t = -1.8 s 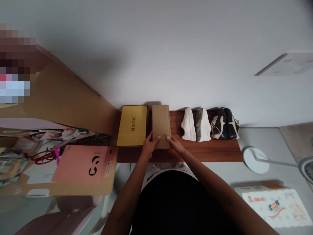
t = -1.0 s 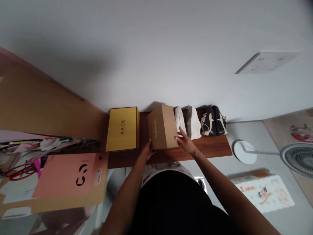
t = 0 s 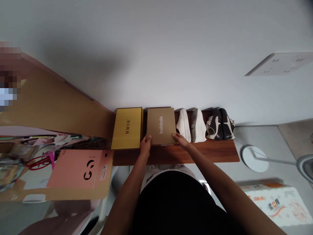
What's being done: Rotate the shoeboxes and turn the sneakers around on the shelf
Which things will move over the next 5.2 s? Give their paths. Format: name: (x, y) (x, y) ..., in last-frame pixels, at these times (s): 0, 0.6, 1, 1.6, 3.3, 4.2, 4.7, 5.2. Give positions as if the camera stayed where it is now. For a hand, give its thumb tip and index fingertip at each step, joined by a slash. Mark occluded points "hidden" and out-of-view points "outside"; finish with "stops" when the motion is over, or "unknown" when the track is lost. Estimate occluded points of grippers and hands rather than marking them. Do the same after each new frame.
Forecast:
left hand: (150, 136)/(148, 135) (151, 135)/(149, 133) (162, 137)/(156, 131) (187, 141)/(183, 137) (204, 139)/(204, 133) (219, 136)/(217, 134) (219, 135)/(218, 133) (154, 151)/(154, 153)
right hand: (172, 134)/(172, 131) (170, 132)/(172, 129) (185, 134)/(186, 130) (196, 140)/(198, 136) (216, 136)/(217, 132) (225, 137)/(226, 135) (225, 135)/(224, 132) (191, 158)/(190, 159)

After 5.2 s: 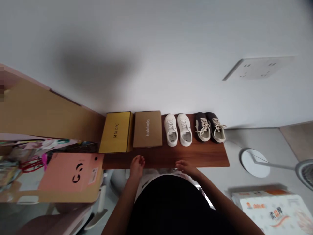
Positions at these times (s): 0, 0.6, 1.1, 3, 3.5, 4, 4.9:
yellow shoebox: (116, 132) (108, 133) (119, 132) stops
left hand: (140, 155)/(140, 157) (105, 152)/(101, 152) (123, 158)/(127, 154) (194, 144)/(193, 137) (203, 133)/(203, 134) (200, 143)/(199, 142) (101, 150)/(102, 146)
right hand: (176, 163)/(177, 163) (152, 145)/(159, 143) (145, 154)/(143, 152) (208, 141)/(209, 136) (228, 133)/(222, 138) (225, 134)/(223, 137) (127, 149)/(131, 143)

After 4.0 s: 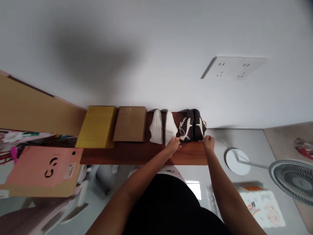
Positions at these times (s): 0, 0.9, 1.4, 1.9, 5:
left hand: (180, 143)/(179, 141) (76, 145)/(78, 141) (85, 136)/(88, 134) (87, 133)/(95, 134) unknown
right hand: (206, 135)/(205, 137) (105, 146)/(111, 139) (105, 139)/(112, 135) unknown

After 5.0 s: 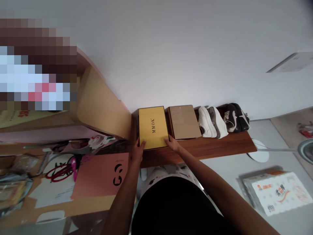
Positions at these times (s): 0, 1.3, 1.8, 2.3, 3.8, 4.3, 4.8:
right hand: (164, 138)/(163, 136) (193, 127)/(195, 124) unknown

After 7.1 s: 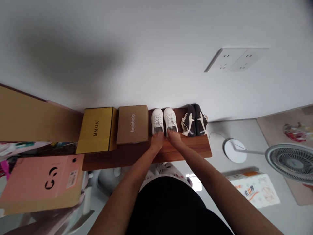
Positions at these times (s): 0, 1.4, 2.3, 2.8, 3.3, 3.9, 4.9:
yellow shoebox: (96, 129) (96, 129) (96, 129) (96, 129) (80, 137) (93, 133) (97, 130)
left hand: (162, 136)/(163, 136) (192, 135)/(191, 133) (177, 140)/(179, 139) (94, 153)/(97, 153) (93, 159)/(94, 155) (102, 164)/(105, 155) (157, 137)/(155, 132)
right hand: (168, 137)/(168, 135) (199, 135)/(200, 133) (188, 135)/(190, 132) (139, 146)/(140, 149) (125, 148)/(133, 143) (131, 151)/(129, 147) (178, 132)/(176, 135)

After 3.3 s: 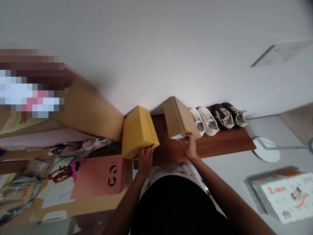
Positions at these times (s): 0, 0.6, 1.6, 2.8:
yellow shoebox: (139, 133) (145, 130) (153, 125) (153, 125)
left hand: (151, 152)/(150, 149) (154, 159)/(153, 151) (199, 131)/(195, 127) (226, 134)/(223, 130)
right hand: (179, 139)/(184, 135) (178, 146)/(174, 142) (218, 125)/(215, 128) unknown

